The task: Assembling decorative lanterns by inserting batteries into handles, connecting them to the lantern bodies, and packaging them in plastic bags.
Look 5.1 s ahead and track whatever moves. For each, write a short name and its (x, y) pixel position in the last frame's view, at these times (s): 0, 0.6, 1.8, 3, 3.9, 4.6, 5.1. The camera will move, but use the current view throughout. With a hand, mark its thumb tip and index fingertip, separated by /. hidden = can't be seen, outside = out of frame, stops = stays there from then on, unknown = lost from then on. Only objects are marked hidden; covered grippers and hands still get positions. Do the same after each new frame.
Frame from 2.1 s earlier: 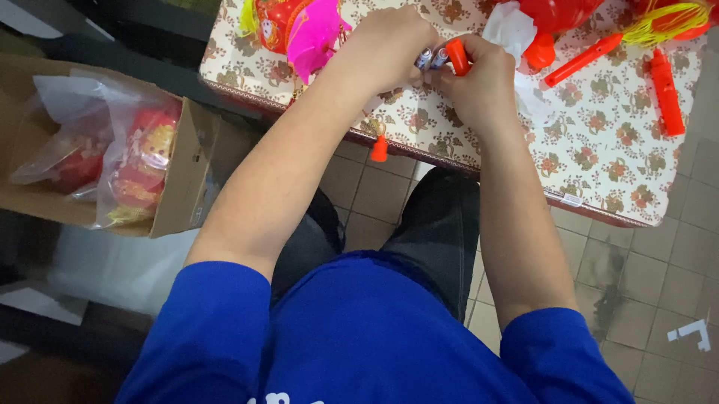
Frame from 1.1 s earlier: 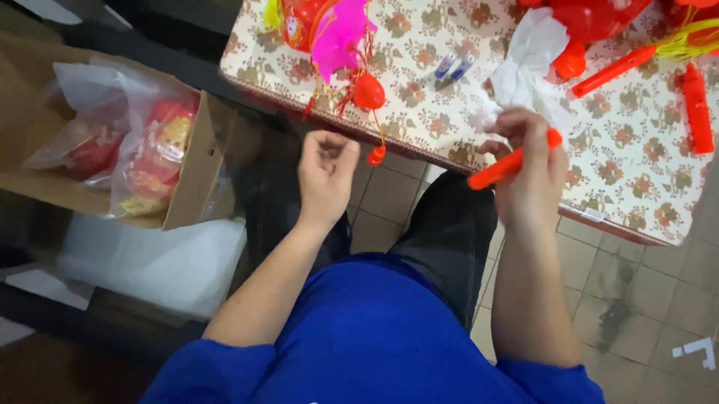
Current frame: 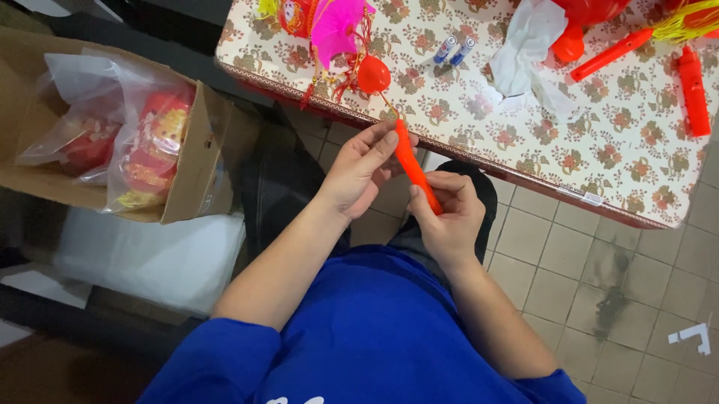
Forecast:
orange lantern handle: (418, 172) (418, 165) (411, 165) (407, 167) (411, 167) (402, 167) (389, 180)
right hand: (411, 188)/(426, 182) (417, 179)/(429, 181) (406, 186)/(412, 179) (401, 185)/(412, 171) (406, 176)/(416, 159) (417, 170)/(391, 182) (499, 73)/(524, 66)

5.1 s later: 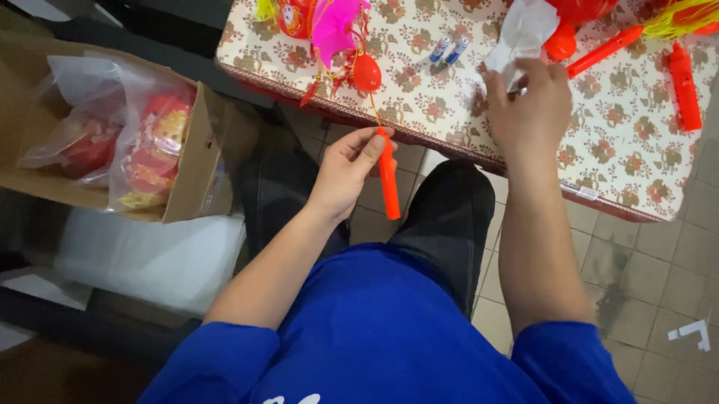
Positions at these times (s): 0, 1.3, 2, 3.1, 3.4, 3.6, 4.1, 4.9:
orange lantern handle: (388, 176) (386, 167) (388, 156) (381, 148) (368, 155) (376, 163) (372, 158) (365, 175)
white tissue: (522, 37) (398, 158) (389, 190) (383, 205) (399, 173) (411, 123) (395, 140) (388, 151)
left hand: (381, 139)/(392, 132) (385, 125)/(392, 117) (380, 128)/(390, 120) (386, 144)/(395, 141) (369, 148)/(383, 153) (375, 153)/(389, 160) (375, 159)/(380, 150) (358, 156)/(370, 173)
right hand: (493, 71)/(517, 64) (389, 170)/(391, 133) (391, 179)/(386, 188) (379, 192)/(373, 210) (414, 171)/(416, 184) (433, 118)/(413, 119) (381, 140)/(392, 129) (400, 127)/(383, 132)

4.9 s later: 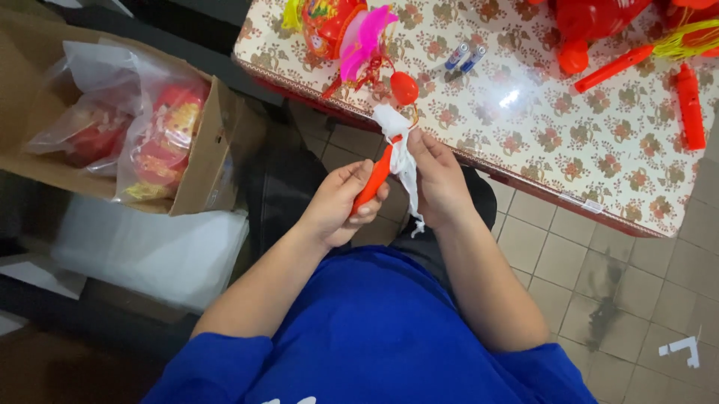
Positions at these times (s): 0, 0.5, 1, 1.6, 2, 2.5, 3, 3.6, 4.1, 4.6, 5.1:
red lantern with pink top and yellow tassel: (339, 27) (339, 27) (339, 27) (339, 27) (339, 27) (339, 27) (339, 27) (339, 27) (339, 27) (314, 7) (342, 122)
orange lantern handle: (376, 177) (387, 160) (377, 167) (374, 171) (368, 171) (373, 167) (368, 171) (365, 168) (369, 159) (366, 168) hidden
white tissue: (401, 155) (400, 158) (394, 166) (414, 147) (376, 45) (371, 59) (379, 84) (379, 79) (396, 63) (357, 41) (390, 184)
left hand: (370, 159)/(382, 176) (375, 164)/(376, 160) (383, 180)/(374, 174) (374, 186)/(367, 176) (367, 187)/(363, 173) (368, 185)/(365, 176) (365, 185)/(365, 177) (365, 182)/(362, 169) (371, 177)/(359, 156) (373, 183)/(360, 159) (365, 196)/(313, 98)
right hand: (413, 132)/(395, 136) (411, 124)/(387, 133) (392, 137)/(373, 153) (414, 107)/(394, 143) (382, 82)/(382, 47) (386, 42)/(389, 61) (370, 84)/(380, 55) (387, 64)/(408, 35) (401, 55)/(406, 40) (349, 36)/(351, 32) (391, 158)/(382, 154)

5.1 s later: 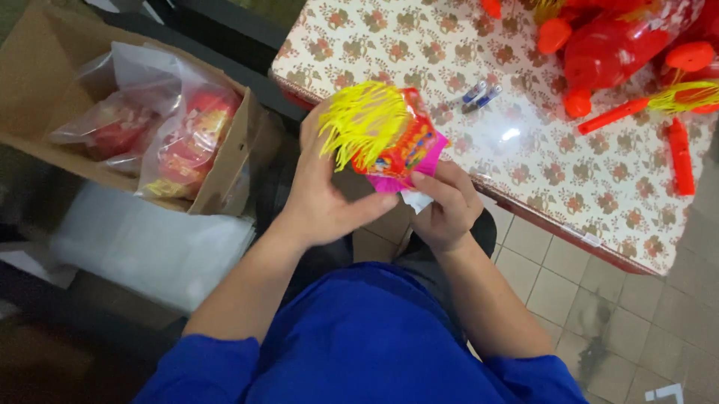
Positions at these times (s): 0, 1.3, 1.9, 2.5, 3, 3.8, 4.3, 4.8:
red lantern with pink top and yellow tassel: (388, 137) (365, 116) (390, 152) (380, 164) (373, 172) (381, 169) (370, 177) (378, 180)
orange lantern handle: hidden (348, 190) (382, 209) (378, 219) (375, 227) (384, 226) hidden hidden
white tissue: (417, 200) (418, 194) (451, 168) (409, 170) (402, 174) (413, 159) (403, 175) (416, 164)
left hand: (396, 207)/(360, 114) (371, 164)/(339, 69) (397, 194)/(371, 110) (398, 204)/(371, 132) (381, 203)/(375, 142) (384, 199)/(369, 127) (349, 177)/(363, 136) (350, 175)/(363, 133)
right hand: (420, 175)/(411, 171) (430, 189)/(423, 170) (440, 141)/(455, 122) (415, 177)/(412, 153) (410, 181)/(414, 170) (386, 194)/(422, 144) (411, 190)/(411, 181) (404, 203)/(424, 161)

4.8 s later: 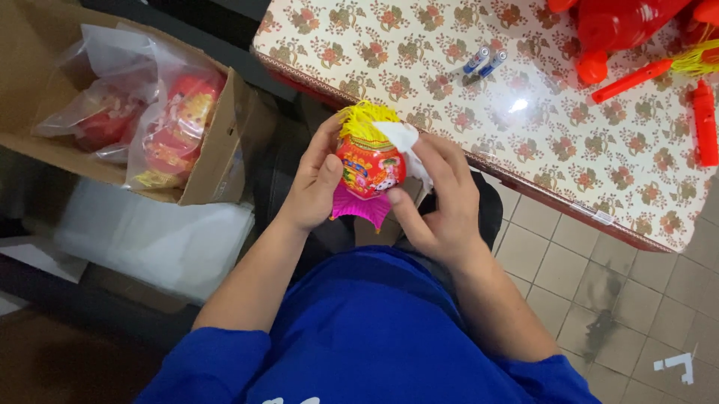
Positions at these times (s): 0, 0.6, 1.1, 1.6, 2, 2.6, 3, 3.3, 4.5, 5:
white tissue: (406, 145) (404, 139) (407, 143) (423, 142) (416, 153) (418, 147) (403, 152) (411, 140) (411, 155) (409, 148)
left hand: (336, 159)/(350, 112) (336, 154)/(353, 109) (328, 152)/(346, 108) (349, 172)/(362, 118) (332, 167)/(354, 126) (329, 139)/(350, 120) (378, 205)/(352, 118) (370, 206)/(352, 130) (335, 158)/(347, 108) (375, 200)/(363, 105)
right hand: (395, 189)/(414, 142) (387, 195)/(411, 140) (417, 172)/(421, 152) (416, 147)/(417, 132) (418, 183)/(411, 144) (402, 167)/(419, 149) (401, 171)/(401, 161) (410, 155)/(412, 142) (410, 172)/(409, 156) (417, 169)/(408, 158)

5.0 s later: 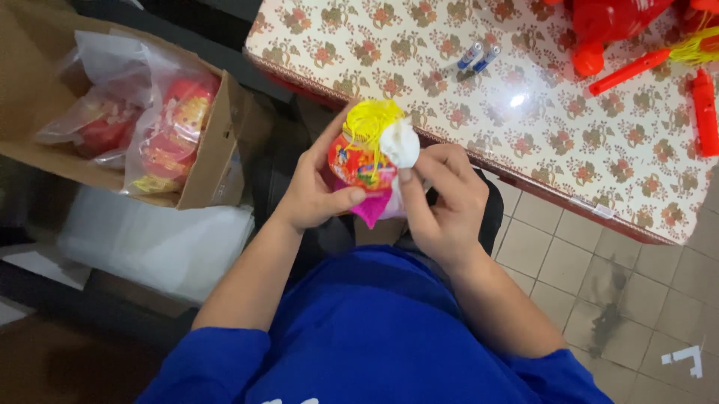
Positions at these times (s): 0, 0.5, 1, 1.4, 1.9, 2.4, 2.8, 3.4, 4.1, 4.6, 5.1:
white tissue: (400, 146) (405, 150) (395, 166) (409, 170) (396, 190) (459, 153) (399, 196) (400, 155) (390, 160) (395, 166) (407, 162)
left hand: (368, 199)/(355, 105) (337, 184)/(342, 110) (331, 181)/(346, 115) (335, 185)/(351, 118) (324, 159)/(345, 124) (334, 166)/(346, 118) (324, 162)/(336, 121) (361, 190)/(348, 108) (371, 196)/(357, 122) (346, 185)/(347, 121) (349, 194)/(357, 130)
right hand: (409, 168)/(400, 156) (403, 158)/(409, 140) (380, 214)/(394, 156) (397, 174)/(409, 172) (409, 162)/(399, 143) (459, 129)/(476, 110) (402, 170)/(390, 144) (388, 176)/(401, 162) (389, 173)/(389, 150) (386, 173)/(393, 150) (405, 154)/(393, 146)

